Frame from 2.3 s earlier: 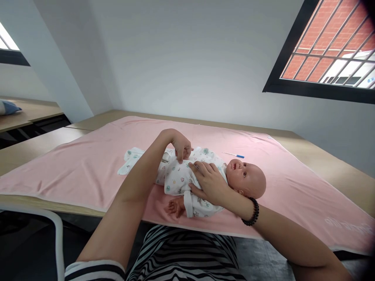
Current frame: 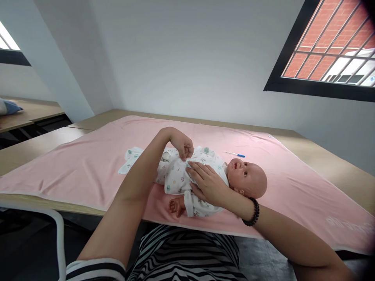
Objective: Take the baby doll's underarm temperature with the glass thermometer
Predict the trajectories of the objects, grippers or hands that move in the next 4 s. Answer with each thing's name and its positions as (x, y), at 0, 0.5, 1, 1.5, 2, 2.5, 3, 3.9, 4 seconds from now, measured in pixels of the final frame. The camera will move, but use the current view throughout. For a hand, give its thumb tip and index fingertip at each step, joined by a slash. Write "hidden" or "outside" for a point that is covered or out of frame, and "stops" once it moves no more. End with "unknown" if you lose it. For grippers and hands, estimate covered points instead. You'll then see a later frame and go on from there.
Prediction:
left hand: (185, 164)/(185, 161) (185, 163)/(186, 163) (186, 163)/(185, 162) (186, 163)/(185, 162) (185, 164)/(185, 163) (178, 165)/(185, 160) (178, 163)/(182, 158) (184, 169)/(198, 157) (184, 169)/(198, 157)
right hand: (192, 184)/(186, 170) (191, 184)/(187, 169) (191, 184)/(187, 168) (191, 184)/(186, 167) (192, 184)/(186, 169) (191, 184)/(188, 165) (190, 184)/(189, 164) (192, 181)/(203, 157) (192, 180)/(202, 158)

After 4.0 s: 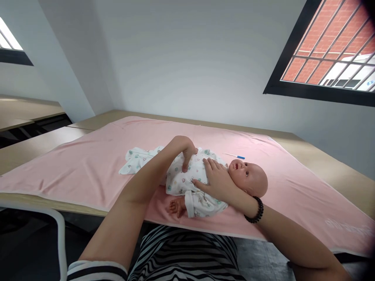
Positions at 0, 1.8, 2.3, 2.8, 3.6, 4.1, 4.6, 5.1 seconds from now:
left hand: (185, 170)/(198, 158) (183, 186)/(193, 164) (189, 177)/(190, 166) (190, 175)/(189, 167) (188, 180)/(193, 160) (160, 185)/(172, 151) (168, 177)/(176, 156) (167, 169)/(171, 154)

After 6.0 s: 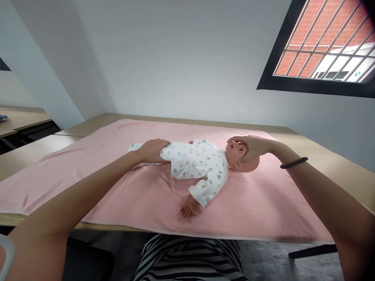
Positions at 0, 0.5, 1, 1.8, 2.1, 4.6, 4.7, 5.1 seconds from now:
left hand: (171, 162)/(172, 147) (172, 168)/(173, 149) (175, 176)/(176, 147) (181, 147)/(189, 140) (192, 135)/(193, 135) unknown
right hand: (241, 162)/(229, 148) (240, 166)/(227, 149) (207, 197)/(193, 190) (193, 177)/(193, 172) (191, 135)/(202, 132) unknown

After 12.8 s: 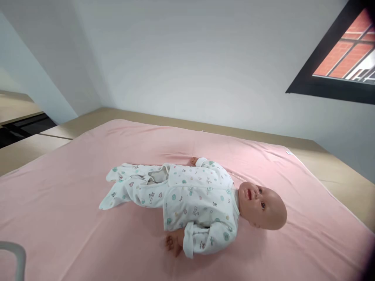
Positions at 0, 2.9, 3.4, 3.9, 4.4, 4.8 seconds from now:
glass thermometer with blue end: hidden hidden hidden (313, 162) (306, 198) hidden

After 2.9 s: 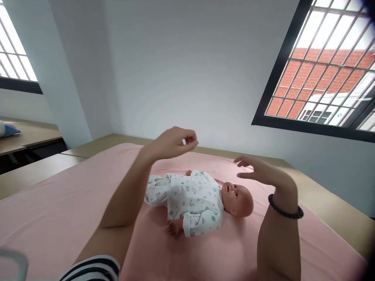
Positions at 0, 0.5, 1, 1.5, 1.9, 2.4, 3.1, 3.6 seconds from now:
glass thermometer with blue end: hidden hidden (247, 156) (220, 152) (215, 155) (208, 158) (239, 151) (263, 140)
left hand: (197, 141)/(194, 147) (158, 130)/(164, 136) (176, 138)/(176, 144) (197, 159)/(201, 147) (191, 155)/(202, 154) (190, 158)/(198, 154) (193, 164)/(194, 147) (173, 142)/(180, 142)

